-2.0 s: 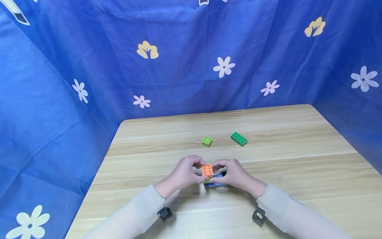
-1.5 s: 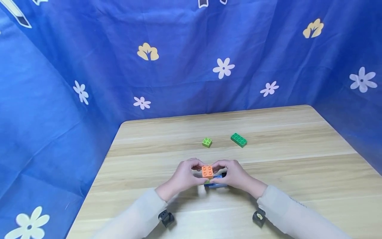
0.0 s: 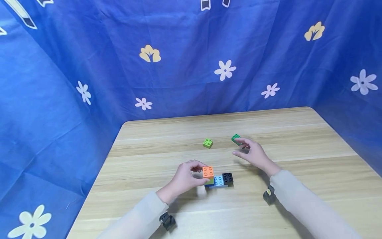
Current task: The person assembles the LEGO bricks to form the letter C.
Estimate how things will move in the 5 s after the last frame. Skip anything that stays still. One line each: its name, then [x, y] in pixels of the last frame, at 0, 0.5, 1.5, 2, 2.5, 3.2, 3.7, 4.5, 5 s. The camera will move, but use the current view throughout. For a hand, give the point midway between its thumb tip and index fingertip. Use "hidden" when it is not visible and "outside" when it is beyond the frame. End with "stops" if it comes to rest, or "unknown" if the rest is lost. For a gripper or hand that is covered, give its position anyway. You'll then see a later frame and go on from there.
dark green 2x4 brick: [237, 139] [237, 139] [239, 140] [232, 144] [222, 155] [219, 165] [219, 167] [215, 165] [215, 165]
right hand: [225, 147] [232, 137] [228, 140] [221, 145] [211, 157] [207, 168] [207, 170] [205, 168] [204, 168]

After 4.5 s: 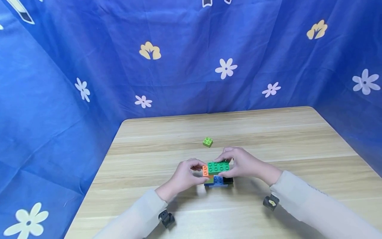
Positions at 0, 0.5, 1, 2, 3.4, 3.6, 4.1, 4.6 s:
lime green 2x2 brick: [208, 141] [208, 141] [208, 141] [208, 141] [208, 142] [209, 141] [216, 146] [227, 159]
right hand: [207, 171] [207, 170] [208, 171] [211, 149] [198, 144] [200, 143] [207, 147] [218, 161]

